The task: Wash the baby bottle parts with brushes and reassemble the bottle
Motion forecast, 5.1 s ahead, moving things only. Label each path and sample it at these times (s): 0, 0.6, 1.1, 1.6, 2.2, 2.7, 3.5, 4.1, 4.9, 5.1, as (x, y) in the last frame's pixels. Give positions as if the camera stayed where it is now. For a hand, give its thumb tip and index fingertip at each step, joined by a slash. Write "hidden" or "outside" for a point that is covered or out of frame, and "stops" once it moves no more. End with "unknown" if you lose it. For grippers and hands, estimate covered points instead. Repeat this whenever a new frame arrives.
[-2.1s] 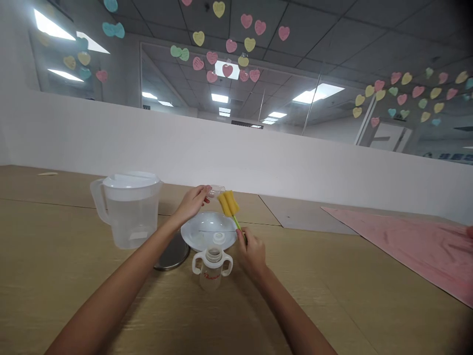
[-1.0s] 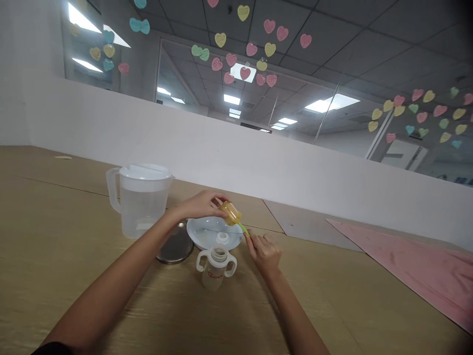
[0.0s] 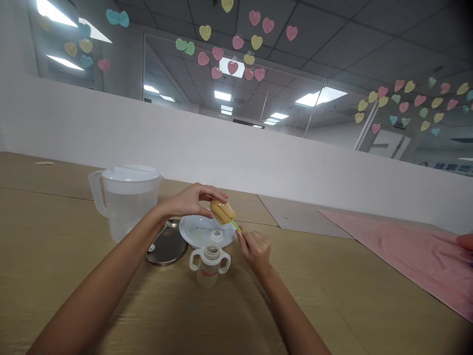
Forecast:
clear bottle cap: (224, 212) (223, 217) (224, 216) (221, 209) (168, 227) (170, 232) stops
clear bottle nipple: hidden hidden hidden hidden hidden hidden (213, 196) (191, 219) (167, 245) (167, 245)
left hand: (217, 218)/(227, 202) (223, 202)/(204, 219) (217, 215)/(222, 205) (217, 213)/(222, 201) (172, 227)/(178, 220) (195, 221)/(200, 216) (212, 192)/(211, 195) (179, 220)/(176, 220) (171, 235)/(174, 229) (208, 227)/(209, 227)

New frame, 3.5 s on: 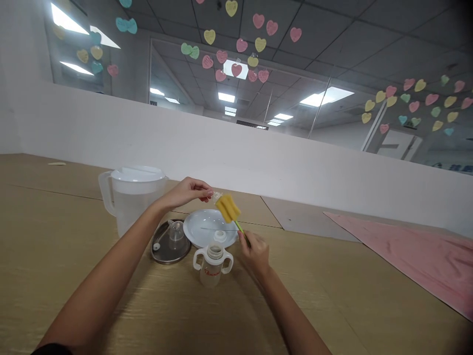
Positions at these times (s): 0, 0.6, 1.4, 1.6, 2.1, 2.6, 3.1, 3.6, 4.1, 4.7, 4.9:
yellow sponge brush with green handle: (234, 219) (234, 216) (236, 218) (236, 216) (240, 215) (234, 220) (235, 218) (235, 219) (249, 215) (236, 238) (234, 249)
clear bottle nipple: (216, 196) (195, 219) (171, 244) (171, 244) (171, 244) (171, 244) hidden hidden hidden hidden hidden
white screw collar ring: (220, 236) (220, 236) (220, 236) (220, 236) (219, 236) (221, 203) (171, 236) (171, 240) (171, 244) stops
baby bottle with white handles: (212, 265) (212, 265) (212, 265) (212, 265) (212, 265) (212, 265) (212, 265) (212, 265) (212, 265) (211, 268) (204, 258)
left hand: (215, 193)/(214, 196) (183, 220)/(180, 220) (175, 234)/(177, 229) (211, 227)/(212, 227) (218, 236)/(216, 235) (221, 207)/(223, 196) (180, 237)/(173, 228) (192, 238)/(186, 234) outside (219, 282)/(213, 254) (215, 270)/(213, 241)
right hand: (241, 233)/(241, 237) (242, 230)/(246, 236) (243, 229)/(247, 235) (244, 229)/(247, 235) (246, 228)/(248, 236) (241, 233)/(243, 240) (243, 231)/(246, 239) (242, 230)/(245, 236) (250, 229)/(248, 225) (260, 239)/(255, 248) (269, 248)/(272, 263)

